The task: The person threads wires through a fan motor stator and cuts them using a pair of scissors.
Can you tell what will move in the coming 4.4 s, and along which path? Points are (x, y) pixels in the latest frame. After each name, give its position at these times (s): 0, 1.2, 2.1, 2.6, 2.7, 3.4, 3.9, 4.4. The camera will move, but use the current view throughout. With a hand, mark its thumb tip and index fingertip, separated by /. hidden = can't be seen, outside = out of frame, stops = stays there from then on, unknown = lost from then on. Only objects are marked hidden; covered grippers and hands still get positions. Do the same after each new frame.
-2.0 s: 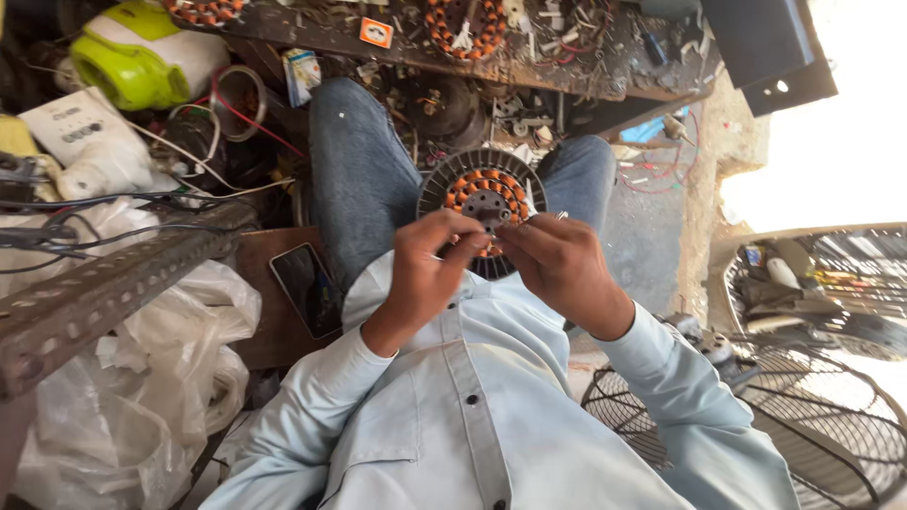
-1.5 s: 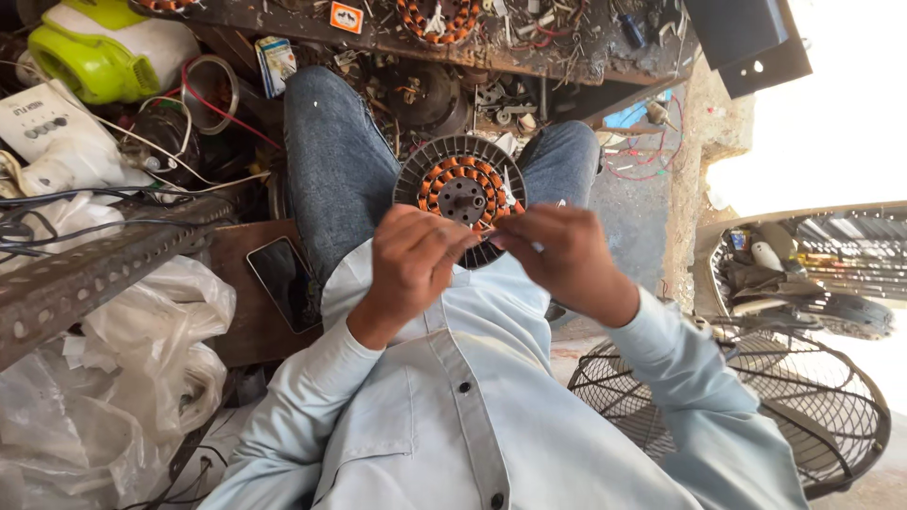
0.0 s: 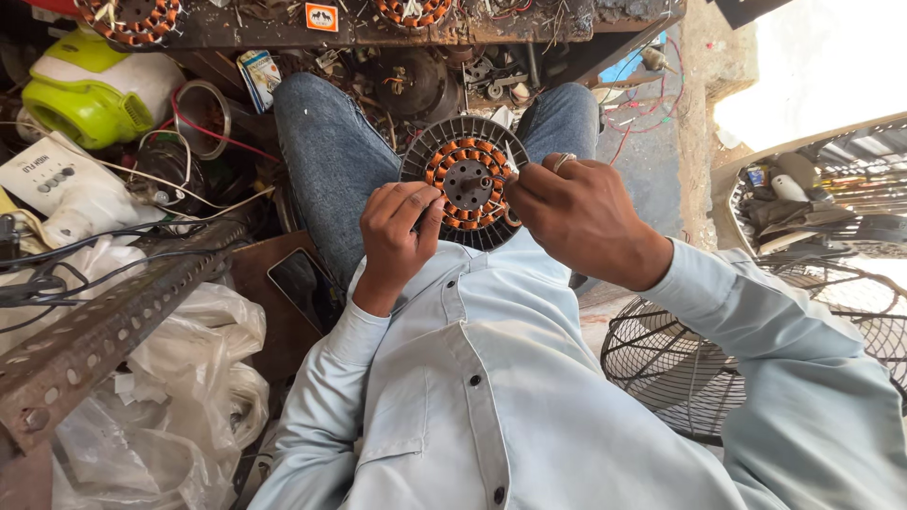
copper-wound fan motor stator: (468, 183) (466, 180) (468, 183) (473, 174) (472, 175) (487, 161) (492, 157) (488, 170)
thin orange wire: (496, 210) (578, 163) (568, 135) (561, 133) (544, 133) (444, 132) (494, 143) (481, 147)
left hand: (439, 197)/(437, 194) (453, 200)/(444, 187) (456, 188)/(466, 171) (488, 186)/(482, 178) (481, 185)/(486, 170) (496, 177)/(467, 128) (497, 171)/(499, 153) (492, 174)/(472, 133)
right hand: (525, 210)/(514, 192) (503, 191)/(490, 185) (483, 194)/(485, 172) (493, 196)/(485, 180) (500, 183)/(502, 166) (484, 190)/(488, 177) (491, 199)/(498, 180) (507, 205)/(510, 186)

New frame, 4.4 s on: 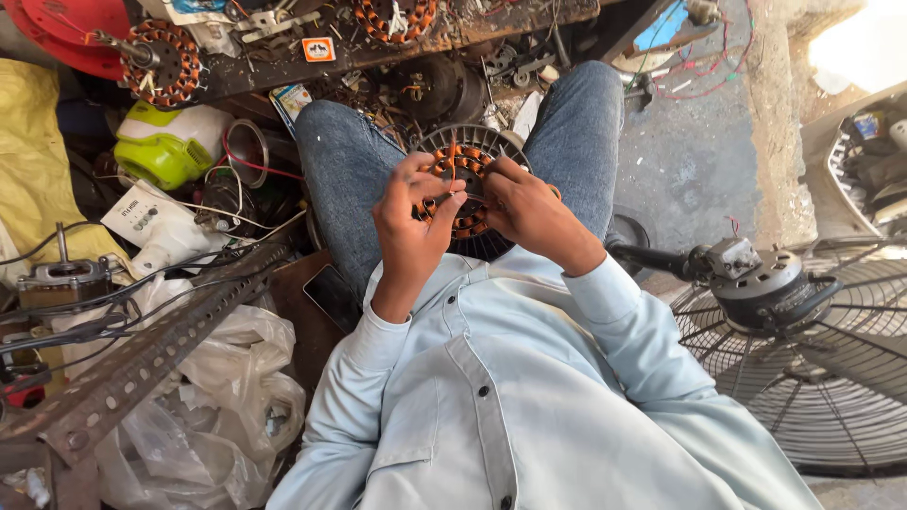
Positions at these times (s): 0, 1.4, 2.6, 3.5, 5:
thin orange wire: (453, 163) (475, 200) (494, 149) (514, 149) (510, 157)
left hand: (464, 189)/(434, 153) (471, 215)/(464, 207) (471, 199)/(471, 191) (466, 205)/(465, 200) (462, 207)/(463, 201)
right hand: (491, 214)/(492, 196) (488, 215)/(478, 202) (494, 196)/(495, 201) (494, 201)/(496, 216) (488, 203)/(490, 194)

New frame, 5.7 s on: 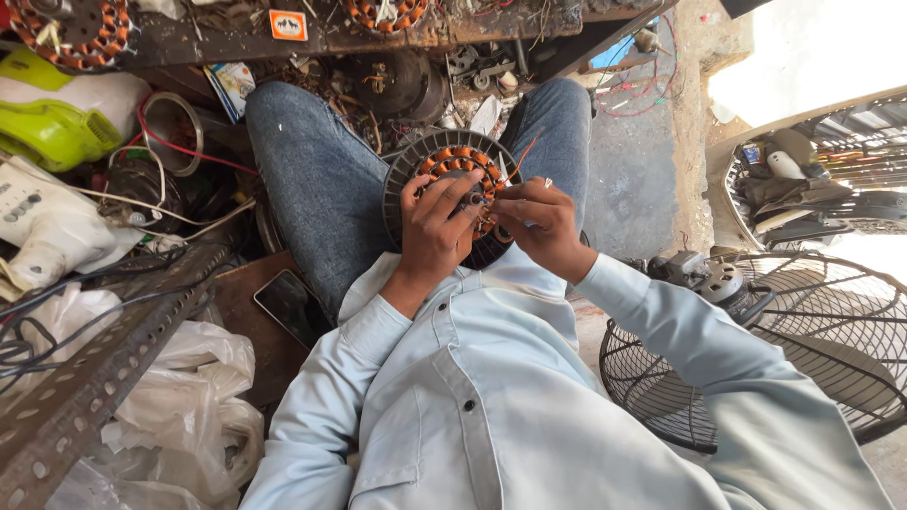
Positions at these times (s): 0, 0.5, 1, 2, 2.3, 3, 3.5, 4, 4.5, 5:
thin orange wire: (520, 160) (523, 155) (527, 159) (527, 171) (526, 174) (529, 181) (533, 184) (544, 182) (532, 164) (533, 157)
right hand: (496, 216)/(495, 206) (498, 209)/(497, 200) (509, 205)/(496, 187) (494, 213)/(494, 198) (496, 201)/(501, 197) (505, 208)/(505, 194) (503, 211)/(500, 196) (474, 230)/(478, 210) (490, 214)/(491, 203) (501, 212)/(509, 203)

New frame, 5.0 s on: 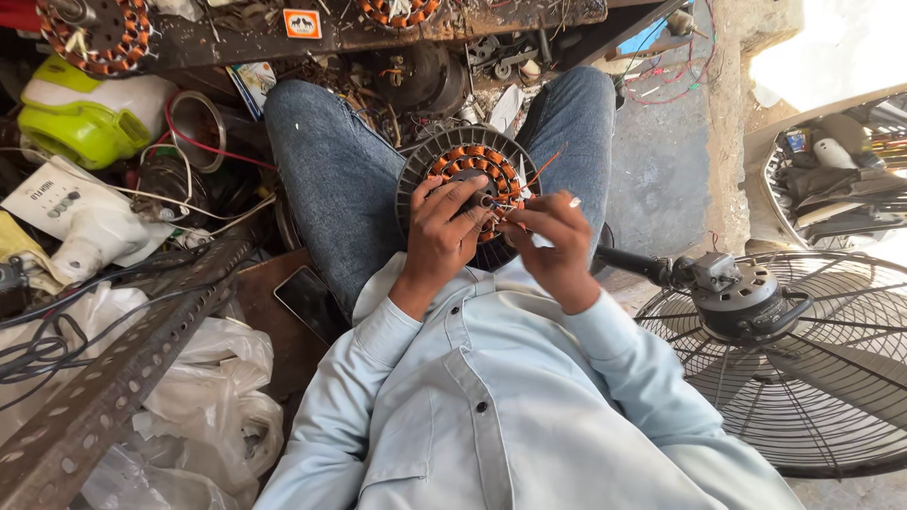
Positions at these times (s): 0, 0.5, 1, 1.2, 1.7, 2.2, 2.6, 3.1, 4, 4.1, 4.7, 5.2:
copper-wound fan motor stator: (472, 187) (476, 185) (468, 183) (468, 183) (468, 183) (468, 183) (468, 183) (468, 183) (479, 204) (478, 199) (476, 195) (483, 200)
left hand: (487, 214)/(486, 209) (484, 214)/(486, 210) (334, 266)/(326, 280) (330, 318)/(315, 321) (338, 332)/(328, 331) (342, 335)/(330, 328) (329, 329)/(319, 319) (327, 330)/(310, 319) (480, 235)/(468, 232) (492, 233)/(482, 227) (481, 218)/(480, 218) (495, 222)/(489, 223)
right hand: (508, 221)/(516, 213) (498, 216)/(500, 209) (561, 203)/(565, 191) (534, 216)/(542, 202) (518, 234)/(532, 198) (513, 217)/(519, 186) (535, 186)/(552, 173) (559, 178)/(576, 174) (547, 214)/(551, 209) (582, 157)/(585, 148) outside (551, 1)/outside

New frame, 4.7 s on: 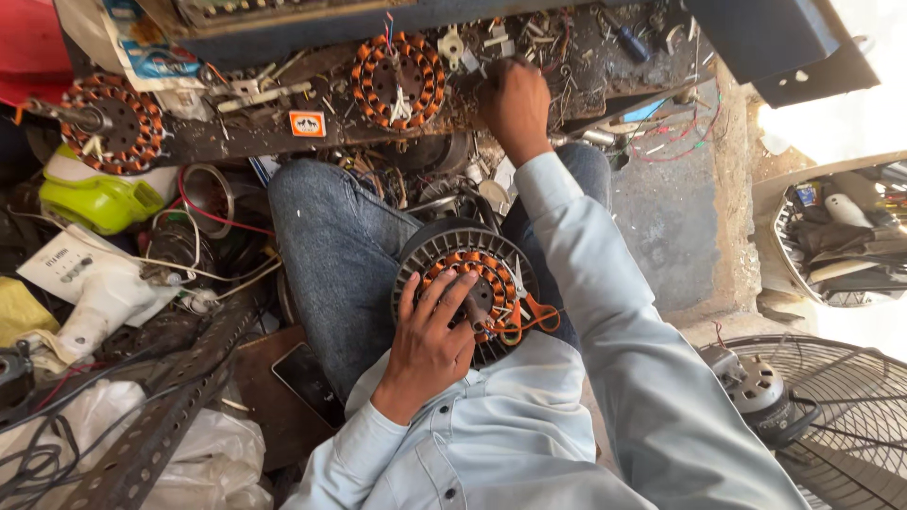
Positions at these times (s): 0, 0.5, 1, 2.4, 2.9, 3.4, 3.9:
copper-wound fan motor stator: (466, 295) (473, 299) (484, 300) (477, 300) stops
thin orange wire: (527, 326) (527, 326) (558, 339) (540, 327) (539, 323) (537, 324) (545, 323)
left hand: (468, 329)/(468, 327) (483, 333)/(477, 332) (482, 338)/(483, 329) (489, 331)/(490, 331) (489, 330)/(489, 329) (489, 329)/(498, 321) (493, 335)/(495, 321)
right hand: (485, 82)/(490, 79) (543, 108)/(543, 105) (540, 351)/(545, 347) (515, 340)/(517, 332) (516, 335)/(518, 324) (514, 335)/(511, 323) (514, 331)/(518, 320)

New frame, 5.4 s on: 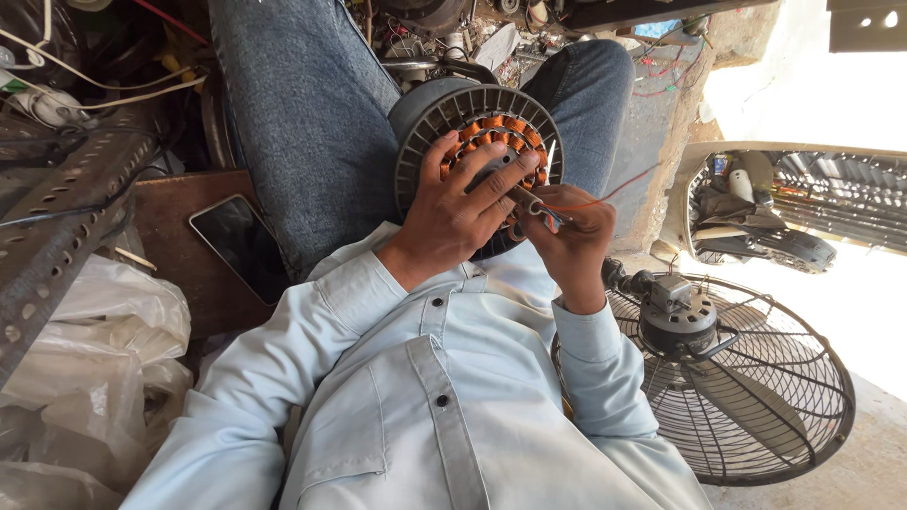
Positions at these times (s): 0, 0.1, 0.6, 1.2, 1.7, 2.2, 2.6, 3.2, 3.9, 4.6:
copper-wound fan motor stator: (490, 167) (491, 167) (490, 173) (491, 169) (499, 169) (504, 171) (503, 174) (501, 182) (503, 185) (506, 174)
thin orange wire: (601, 198) (600, 200) (584, 197) (585, 191) (588, 201) (578, 196) (575, 197) (562, 199) (569, 201) (570, 208)
left hand: (513, 204)/(507, 198) (515, 204)/(515, 196) (513, 205)/(503, 200) (516, 202)/(515, 193) (505, 195)/(516, 175) (515, 191)/(537, 175) (507, 190)/(531, 180) (498, 199)/(528, 185) (500, 202)/(523, 190) (513, 220)/(523, 216)
right hand: (525, 212)/(527, 200) (524, 209)/(526, 201) (524, 211)/(531, 201) (524, 212)/(528, 203) (528, 212)/(535, 201) (518, 209)/(523, 200) (524, 207)/(527, 198) (522, 209)/(528, 203) (537, 221)/(544, 213) (525, 231)/(528, 210)

